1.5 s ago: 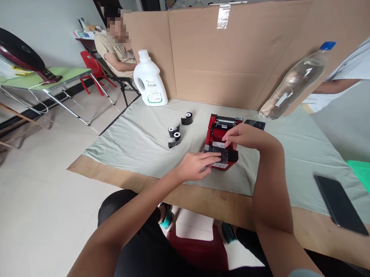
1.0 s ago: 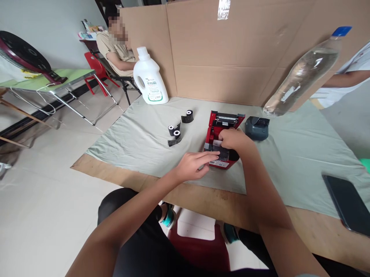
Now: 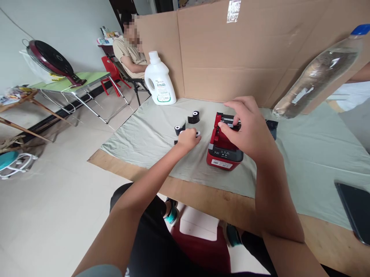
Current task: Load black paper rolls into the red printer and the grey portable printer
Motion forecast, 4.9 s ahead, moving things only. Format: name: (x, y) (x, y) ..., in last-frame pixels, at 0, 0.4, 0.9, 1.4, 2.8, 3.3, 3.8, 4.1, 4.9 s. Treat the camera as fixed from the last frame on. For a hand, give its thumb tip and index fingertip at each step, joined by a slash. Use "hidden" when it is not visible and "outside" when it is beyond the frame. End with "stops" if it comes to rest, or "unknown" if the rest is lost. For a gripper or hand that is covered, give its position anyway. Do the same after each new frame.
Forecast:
red printer: (225, 148) (225, 148) (225, 148) (225, 148) (225, 148) (227, 150) (226, 149) (226, 148) (231, 124)
black paper roll: (178, 130) (177, 124) (175, 116) (209, 147) (226, 144) hidden hidden hidden hidden
left hand: (199, 138)/(196, 137) (185, 124)/(182, 118) (178, 125)/(176, 123) (201, 151)/(205, 148) (216, 158)/(223, 155) (210, 157)/(221, 157) (208, 153)/(213, 135) (210, 154)/(213, 137) (226, 132)/(225, 115)
right hand: (225, 123)/(221, 107) (254, 110)/(257, 91) (235, 114)/(226, 114) (206, 150)/(205, 148) unknown

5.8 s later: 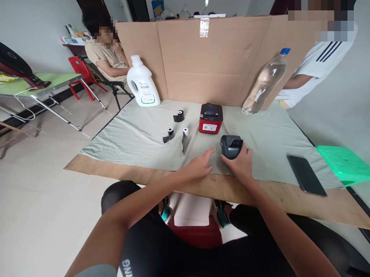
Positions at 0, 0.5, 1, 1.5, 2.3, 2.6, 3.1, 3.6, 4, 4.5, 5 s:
left hand: (211, 167)/(216, 151) (217, 162)/(220, 158) (216, 163)/(219, 157) (216, 164)/(220, 155) (214, 164)/(218, 158) (216, 164)/(220, 151) (217, 164)/(220, 149) (216, 162)/(226, 152) (215, 163)/(226, 152) stops
right hand: (222, 156)/(242, 142) (219, 159)/(239, 146) (219, 159)/(239, 147) (219, 158)/(239, 147) (218, 158)/(238, 147) (218, 159)/(239, 147) (230, 152)/(236, 146) (251, 146)/(239, 144) (245, 138)/(239, 130) (241, 132)/(236, 130) (232, 148)/(230, 144)

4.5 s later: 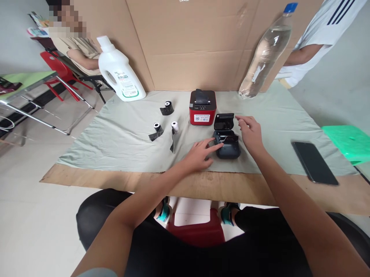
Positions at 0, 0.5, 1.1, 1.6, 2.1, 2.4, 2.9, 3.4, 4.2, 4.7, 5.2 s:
black paper roll: (158, 129) (158, 129) (158, 129) (158, 129) (158, 129) (158, 129) (154, 115) (188, 139) (221, 138) (232, 130) (229, 131)
thin black paper roll: (227, 138) (227, 138) (227, 126) (154, 114) (148, 123) stops
left hand: (209, 158)/(223, 145) (209, 158)/(223, 146) (217, 154)/(218, 143) (167, 112)/(161, 111) (152, 125)/(149, 123) (152, 124)/(157, 120) (156, 117)/(150, 117) (191, 145)/(185, 148) (223, 165)/(223, 179) (231, 174)/(230, 188) (225, 171)/(228, 176)
right hand: (239, 120)/(233, 118) (230, 139)/(227, 134) (228, 125)/(228, 120) (192, 126)/(194, 121) (191, 131)/(189, 128) (192, 130)/(190, 128) (190, 130)/(190, 128) (189, 141)/(189, 140) (224, 132)/(220, 135) (229, 135)/(230, 131) (231, 134)/(226, 129)

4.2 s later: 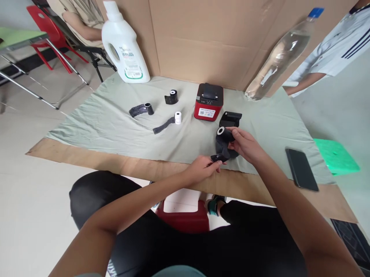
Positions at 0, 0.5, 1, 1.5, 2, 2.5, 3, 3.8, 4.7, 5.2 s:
grey portable printer: (230, 129) (230, 129) (230, 129) (230, 129) (228, 140) (227, 142) (227, 142) (243, 110) (245, 113) (245, 113)
black paper roll: (224, 135) (236, 129) (231, 130) (230, 133) (229, 131) hidden hidden hidden hidden hidden
left hand: (223, 161)/(220, 174) (228, 171)/(225, 183) (223, 167)/(225, 172) (222, 164)/(223, 171) (221, 164)/(222, 170) (221, 164)/(222, 170) (222, 165)/(217, 174) (225, 175)/(216, 180) (199, 95)/(199, 88) (199, 99)/(200, 91)
right hand: (229, 129)/(224, 132) (232, 133)/(233, 130) (232, 133)/(229, 127) (229, 134)/(228, 131) (236, 124)/(239, 125) (231, 135)/(232, 126) (240, 147)/(237, 139) (235, 114)/(252, 112) (220, 108)/(223, 102) (208, 113)/(220, 102)

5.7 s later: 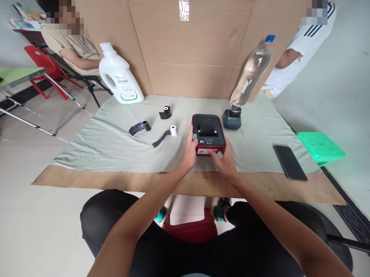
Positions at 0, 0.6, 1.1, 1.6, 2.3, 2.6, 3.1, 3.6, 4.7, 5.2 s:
black paper roll: hidden hidden hidden hidden (210, 136) (206, 130) (208, 132) hidden (139, 130) (133, 130)
left hand: (195, 140)/(194, 125) (195, 140)/(194, 129) (195, 156)/(197, 146) (190, 151)/(192, 138) (200, 132)/(205, 136) (202, 126)/(203, 124) (210, 133)/(208, 131) unknown
right hand: (210, 151)/(219, 136) (210, 153)/(219, 137) (213, 158)/(222, 139) (209, 176)/(208, 161) (193, 196)/(191, 189) stops

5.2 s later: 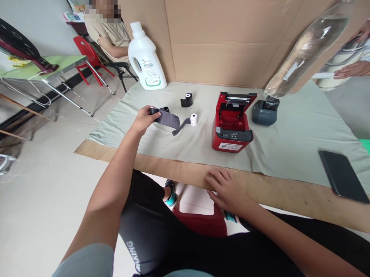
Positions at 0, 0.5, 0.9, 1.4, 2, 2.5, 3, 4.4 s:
white paper roll with black tail: (194, 119) (194, 119) (194, 119) (194, 119) (194, 119) (194, 119) (194, 119) (237, 121)
black paper roll: (154, 114) (149, 110) (154, 114) (162, 117) (163, 121) (165, 122) (161, 125) (161, 125)
left hand: (162, 115)/(157, 111) (155, 108)/(147, 106) (163, 107)/(153, 112) (164, 111)/(159, 114) (168, 118)/(163, 118) (173, 124)/(165, 119) (191, 127)/(195, 113) (213, 157)/(210, 151)
right hand: (209, 189)/(205, 181) (209, 189)/(205, 181) (209, 189)/(205, 181) (209, 189)/(205, 181) (210, 189)/(205, 181) (210, 190)/(205, 181) (209, 189)/(205, 180) (236, 123)/(232, 117)

